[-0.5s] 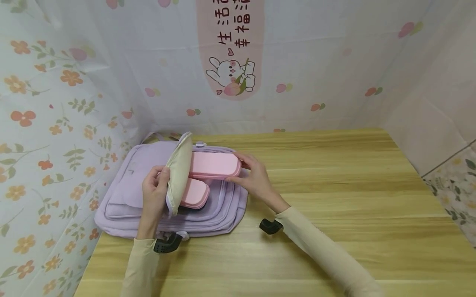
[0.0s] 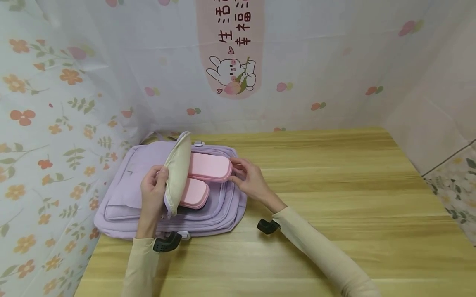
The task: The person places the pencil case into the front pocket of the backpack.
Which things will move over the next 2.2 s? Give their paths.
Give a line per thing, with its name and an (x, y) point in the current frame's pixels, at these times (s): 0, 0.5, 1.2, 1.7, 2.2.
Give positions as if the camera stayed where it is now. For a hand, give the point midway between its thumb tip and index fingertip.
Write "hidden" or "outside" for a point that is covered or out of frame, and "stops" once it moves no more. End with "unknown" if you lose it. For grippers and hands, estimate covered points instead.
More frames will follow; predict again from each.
lilac backpack pocket flap: (177, 172) (177, 171) (179, 173) (191, 171) (202, 164)
left hand: (170, 169) (169, 170) (171, 170) (192, 171) (210, 177)
right hand: (231, 170) (220, 166) (213, 166) (236, 167) (258, 173)

